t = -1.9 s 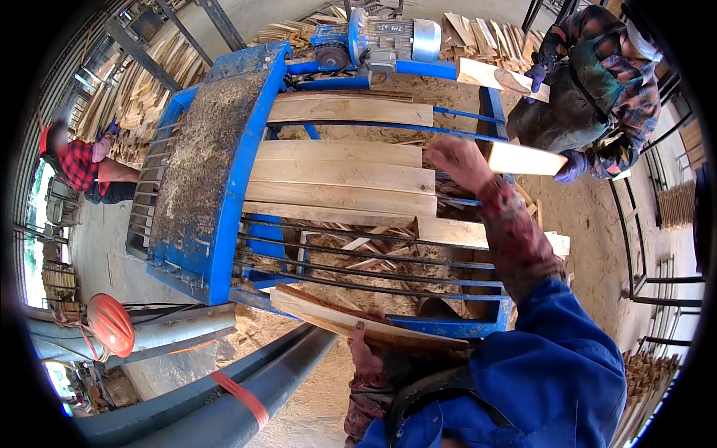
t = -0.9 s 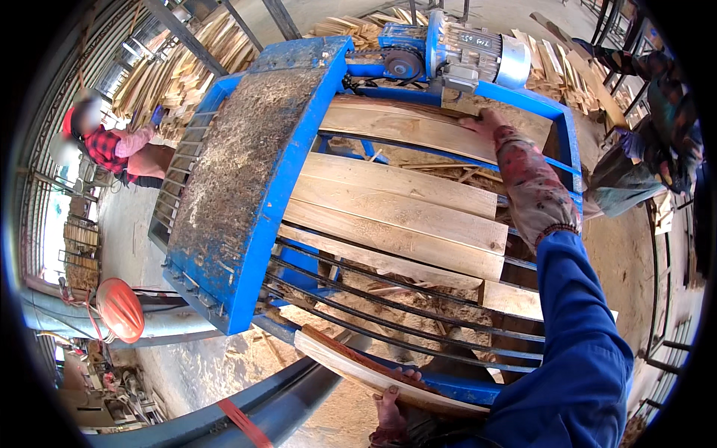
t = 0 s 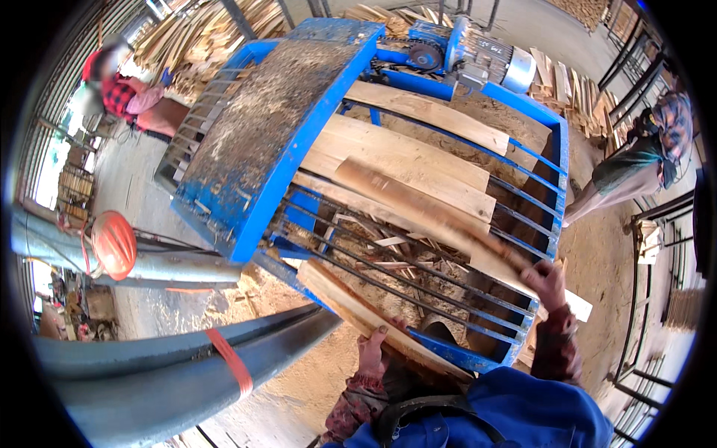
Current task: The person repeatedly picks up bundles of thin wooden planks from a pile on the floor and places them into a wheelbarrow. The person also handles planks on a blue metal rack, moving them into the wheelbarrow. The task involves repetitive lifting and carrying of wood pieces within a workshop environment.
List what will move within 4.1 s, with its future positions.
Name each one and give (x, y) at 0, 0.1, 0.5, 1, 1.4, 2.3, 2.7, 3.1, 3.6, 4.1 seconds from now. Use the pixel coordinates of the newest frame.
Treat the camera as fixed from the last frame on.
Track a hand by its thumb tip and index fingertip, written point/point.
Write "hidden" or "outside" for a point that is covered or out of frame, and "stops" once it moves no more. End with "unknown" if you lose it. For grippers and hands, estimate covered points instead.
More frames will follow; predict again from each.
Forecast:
bundle of thin wooden planks: (375, 325) (380, 323) (376, 321) (385, 334) (382, 329) (382, 322) (382, 332) (373, 339) (359, 348) (376, 367)
thin reddish bark strip: (435, 215) (406, 256) (379, 324) (386, 333) (381, 330) (370, 326) hidden hidden hidden hidden
narrow pale wood strip: (375, 213) (375, 213) (375, 213) (375, 213) (377, 208) (411, 260) (379, 326) (375, 350) hidden hidden
left hand: (384, 328)/(388, 318) (385, 327)/(390, 318) (368, 334)/(379, 315) (378, 330)/(389, 315) (380, 331)/(386, 314) (383, 329)/(390, 315) (383, 344)/(388, 325) (373, 361)/(388, 339) (362, 369)/(370, 362) (370, 373)/(376, 370)
right hand: (523, 273)/(533, 276) (501, 304)/(512, 303) (451, 362)/(471, 357) (452, 344)/(466, 330) (458, 241)/(450, 221) (503, 315)/(497, 302) (468, 380)/(460, 366) (447, 411)/(440, 396) (402, 442)/(401, 422) (403, 436)/(402, 406)

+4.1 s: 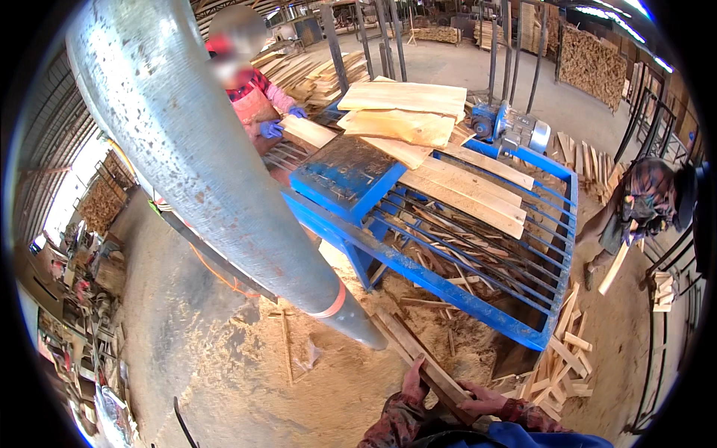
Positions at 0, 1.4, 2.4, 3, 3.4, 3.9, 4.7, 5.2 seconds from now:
bundle of thin wooden planks: (423, 361) (390, 414) hidden outside hidden hidden hidden hidden
left hand: (422, 356)/(427, 357) (381, 417)/(388, 414) unknown
right hand: (457, 408)/(454, 382) (432, 440)/(418, 428) outside (408, 447)/(408, 439) (423, 436)/(425, 427) (454, 399)/(453, 392) (438, 376)/(440, 372) (455, 336)/(455, 328)

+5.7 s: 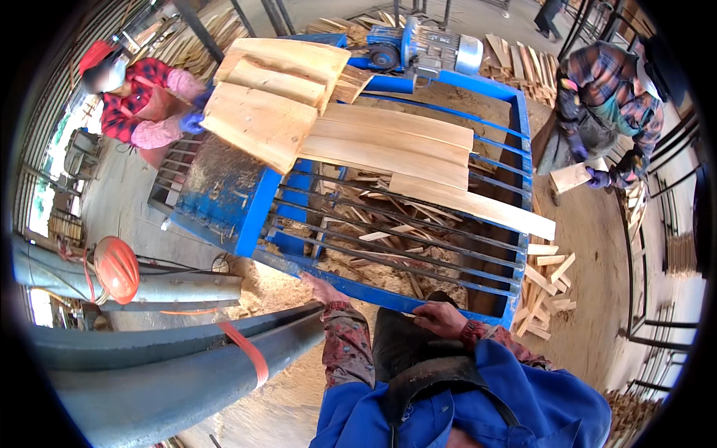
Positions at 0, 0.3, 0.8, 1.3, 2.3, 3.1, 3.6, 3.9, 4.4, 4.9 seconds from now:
rough brown bark slab: hidden hidden (361, 128) (361, 128) (361, 128) (361, 128) (361, 128) (361, 128) (367, 132) (396, 111)
right hand: (417, 321)/(416, 314) (417, 312)/(416, 315) (416, 311)/(415, 314) (413, 311)/(411, 311) (422, 284)/(420, 278) (434, 208)/(431, 204) (424, 167)/(421, 161) (444, 160)/(445, 153) (416, 147)/(428, 135) (477, 112)/(469, 115)

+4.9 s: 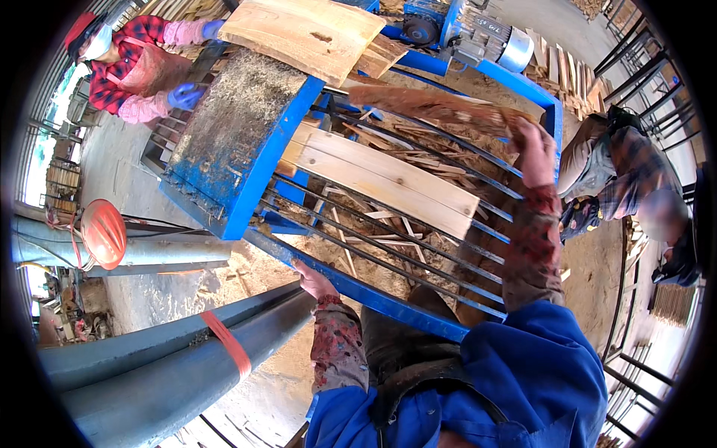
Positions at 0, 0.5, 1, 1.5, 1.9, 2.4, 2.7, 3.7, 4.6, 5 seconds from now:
rough brown bark slab: (439, 110) (401, 243) (362, 317) (340, 328) (340, 341) (343, 339) (348, 331) (352, 334) (355, 327) (359, 324)
bark-edged wood offcut: hidden (348, 201) (348, 201) (348, 201) (345, 201) (355, 207) (376, 256) (357, 318) hidden hidden
left hand: (294, 259)/(310, 261) (296, 256)/(304, 260) (327, 314)/(343, 298) (336, 310)/(347, 296) (346, 320)/(353, 308) (349, 317)/(356, 306) (345, 308)/(359, 296) (347, 310)/(352, 296) (361, 300)/(365, 292) (363, 300)/(369, 290)
right hand: (521, 122)/(512, 122) (517, 253)/(505, 257) (456, 317)/(442, 313) (445, 294)/(440, 291) (410, 228)/(422, 212) (432, 208)/(430, 216) (471, 281)/(465, 294) (464, 265)/(472, 249) (415, 327)/(417, 315) (415, 332)/(417, 318)

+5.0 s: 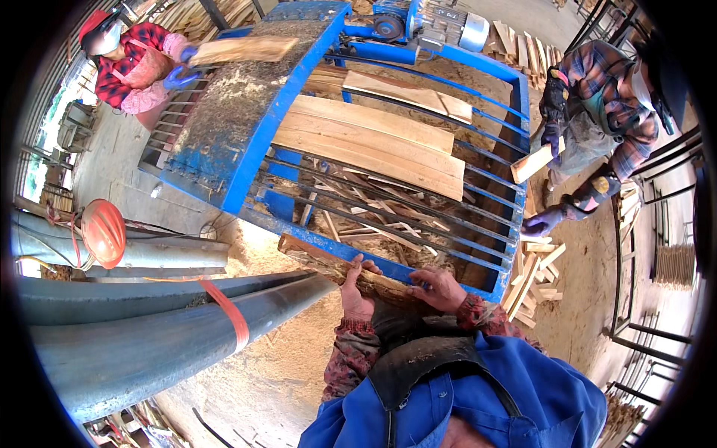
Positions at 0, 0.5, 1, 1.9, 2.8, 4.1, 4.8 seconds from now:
rough brown bark slab: (353, 274) (354, 274) (353, 272) (347, 271) (326, 279) (352, 294) (368, 305)
left hand: (356, 265)/(362, 257) (356, 265)/(361, 257) (356, 263)/(360, 256) (361, 264)/(364, 258) (341, 275)/(346, 271) (367, 286)/(375, 283) (382, 299)/(390, 296)
right hand: (412, 292)/(412, 277) (405, 297)/(404, 280) (403, 297)/(403, 280) (395, 309)/(394, 279) (376, 322)/(374, 289) (395, 333)/(395, 307) (419, 340)/(411, 315)

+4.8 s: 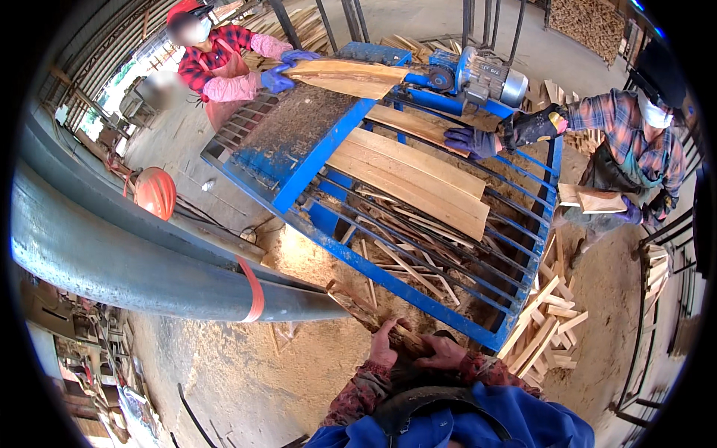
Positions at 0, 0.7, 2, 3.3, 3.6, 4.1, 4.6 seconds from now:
rough brown bark slab: (379, 321) (368, 327) (350, 308) (374, 295) (366, 314) (358, 335) (369, 318)
bark-edged wood offcut: hidden hidden (357, 299) (381, 288) (372, 308) (365, 331) hidden
left hand: (392, 320)/(401, 319) (381, 326)/(388, 323) (364, 318)/(365, 309) (382, 300)/(374, 289) (375, 320)/(367, 309) (367, 344)/(367, 336) (375, 321)/(373, 317)
right hand: (417, 364)/(416, 341) (404, 372)/(405, 346) (378, 358)/(389, 327) (425, 293)/(429, 277) (427, 308)/(431, 291) (391, 351)/(395, 341) (409, 326)/(413, 327)

